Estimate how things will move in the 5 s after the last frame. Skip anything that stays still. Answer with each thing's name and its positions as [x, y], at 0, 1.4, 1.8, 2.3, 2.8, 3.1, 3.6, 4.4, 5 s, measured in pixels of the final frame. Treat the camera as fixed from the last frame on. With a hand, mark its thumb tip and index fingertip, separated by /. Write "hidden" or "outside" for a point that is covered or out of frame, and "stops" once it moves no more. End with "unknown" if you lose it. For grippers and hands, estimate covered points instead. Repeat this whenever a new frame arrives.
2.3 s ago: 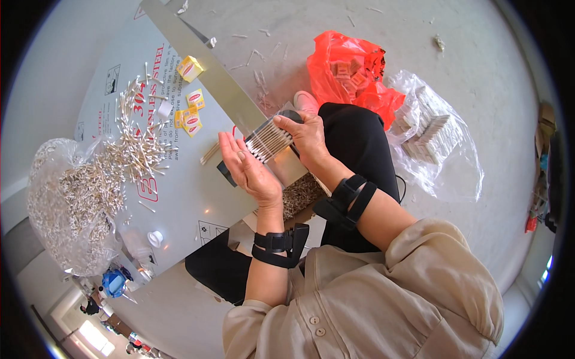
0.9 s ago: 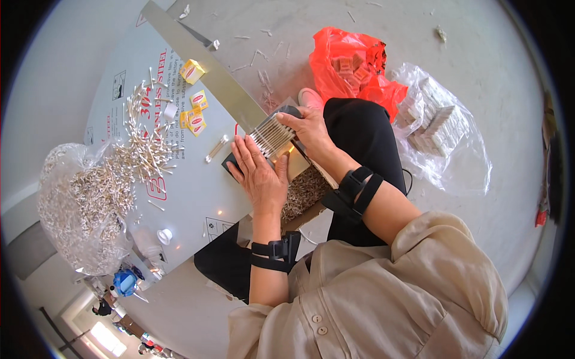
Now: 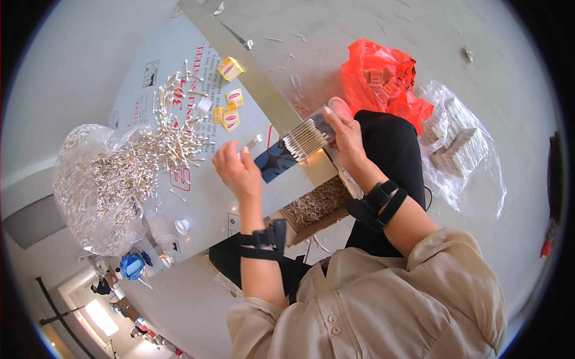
dark flat plate with clear sleeve of cotton swabs: [296, 146] [304, 141] [304, 140] [304, 140] [301, 142] [299, 143] [296, 143] [275, 159] [275, 159]
yellow paper label: [230, 119] [289, 154] [291, 152] [298, 143] stops
left hand: [246, 148]/[231, 139] [287, 154]/[282, 163] [286, 147]/[282, 150] [283, 143]/[280, 139] [287, 145]/[271, 133] [316, 162]/[277, 142] [314, 157]/[273, 140] [244, 152]/[232, 138] [197, 149]/[186, 152]
right hand: [322, 111]/[317, 123] [307, 126]/[309, 127] [306, 126]/[308, 128] [307, 124]/[308, 128] [314, 120]/[315, 130] [318, 127]/[327, 139] [311, 115]/[309, 126] [294, 148]/[286, 133] [268, 182]/[253, 163]

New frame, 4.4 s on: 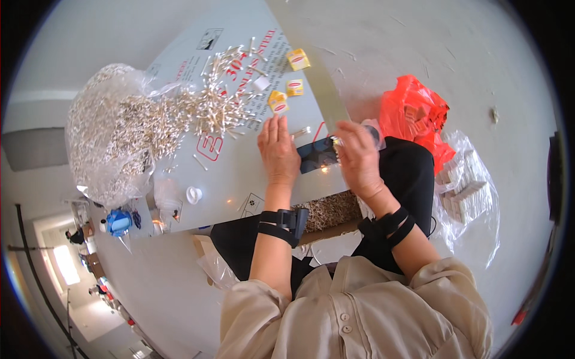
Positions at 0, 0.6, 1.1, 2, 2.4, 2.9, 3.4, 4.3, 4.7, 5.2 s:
left hand: [289, 137]/[283, 120] [237, 121]/[225, 121] [247, 143]/[249, 141] [262, 163]/[258, 162] [268, 179]/[263, 179] [281, 142]/[279, 139] [242, 128]/[231, 131] [224, 139]/[219, 142] [256, 142]/[254, 142] [257, 135]/[256, 127]
right hand: [342, 147]/[341, 132] [302, 174]/[295, 151] [302, 172]/[296, 152] [302, 172]/[296, 153] [303, 172]/[297, 153] [304, 174]/[297, 154] [305, 174]/[297, 155] [305, 174]/[298, 155] [304, 175]/[296, 158] [304, 175]/[297, 162]

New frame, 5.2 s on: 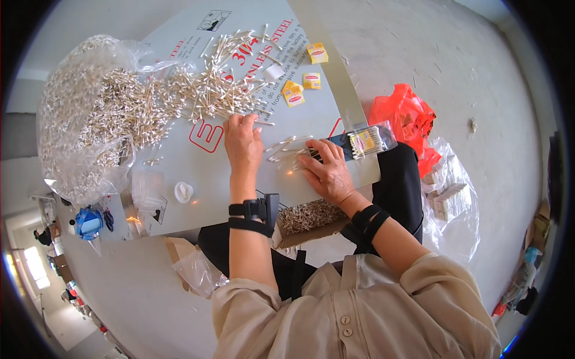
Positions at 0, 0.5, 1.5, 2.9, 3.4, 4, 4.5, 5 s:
bunch of wooden cotton swabs: [289, 151] [300, 150] [308, 157] [299, 160] [302, 158] [299, 159] [306, 160] [311, 159]
left hand: [257, 129]/[257, 120] [288, 142]/[286, 130] [292, 137]/[288, 136] [281, 123]/[278, 121] [302, 182]/[302, 178] [271, 150]/[271, 144] [287, 155]/[287, 151] [298, 160]/[291, 143]
right hand: [307, 173]/[302, 159] [313, 169]/[310, 154] [322, 160]/[319, 150] [310, 163]/[303, 145] [316, 158]/[316, 138] [320, 155]/[318, 137] stops

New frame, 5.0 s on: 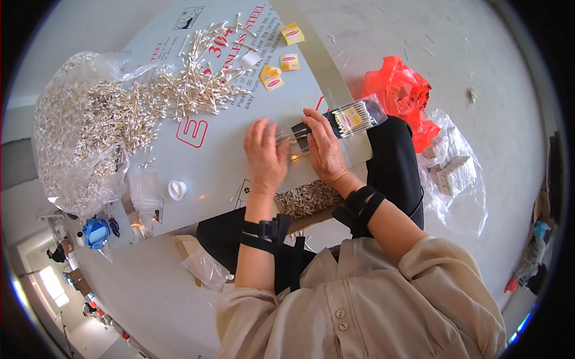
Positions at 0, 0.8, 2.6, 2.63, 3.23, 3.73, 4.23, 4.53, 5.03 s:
bunch of wooden cotton swabs: [295, 143] [281, 138] [286, 136] stops
left hand: [286, 144]/[276, 128] [240, 188]/[233, 184] [262, 119]/[254, 114] [263, 120]/[256, 114] [270, 118]/[269, 115] [257, 112]/[255, 112] [267, 112]/[262, 110] [272, 128]/[267, 125] [268, 121]/[265, 115]

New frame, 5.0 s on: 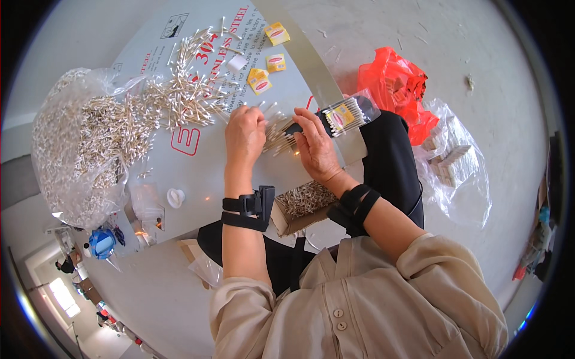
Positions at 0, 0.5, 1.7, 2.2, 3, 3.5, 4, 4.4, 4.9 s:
bunch of wooden cotton swabs: [279, 133] [294, 135] [286, 140] [290, 136] [289, 136] [290, 136] [292, 134] [293, 132] [286, 136]
left hand: [261, 123]/[258, 118] [285, 137]/[277, 123] [248, 145]/[241, 125] [295, 157]/[291, 155] [286, 158]/[283, 146] [282, 155]/[282, 153] [312, 170]/[290, 140] [312, 159]/[285, 129] [250, 122]/[239, 106]
right hand: [298, 137]/[296, 117] [308, 129]/[305, 112] [306, 117]/[301, 103] [322, 120]/[313, 108] [314, 125]/[311, 113] [313, 127]/[311, 115] [314, 125]/[310, 116] [310, 127]/[308, 119] [292, 101]/[285, 89]

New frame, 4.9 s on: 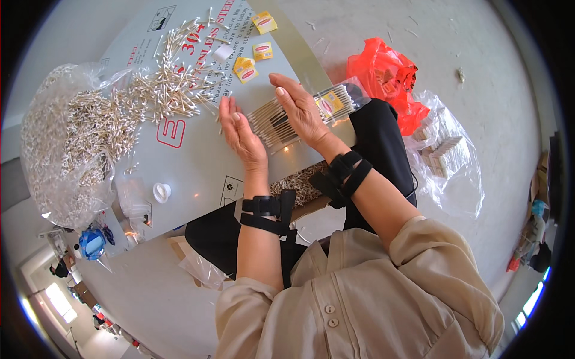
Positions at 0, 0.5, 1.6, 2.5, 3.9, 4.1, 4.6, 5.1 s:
bunch of wooden cotton swabs: [272, 125] [287, 123] [280, 124] stops
left hand: [236, 111]/[224, 96] [298, 132]/[270, 103] [245, 121]/[237, 102] [237, 128]/[234, 107] [263, 116]/[262, 114] [256, 117]/[254, 117] [268, 166]/[265, 165] [289, 148]/[286, 149]
right hand: [279, 89]/[272, 77] [298, 93]/[287, 85] [297, 97]/[288, 84] [294, 100]/[285, 88] unknown

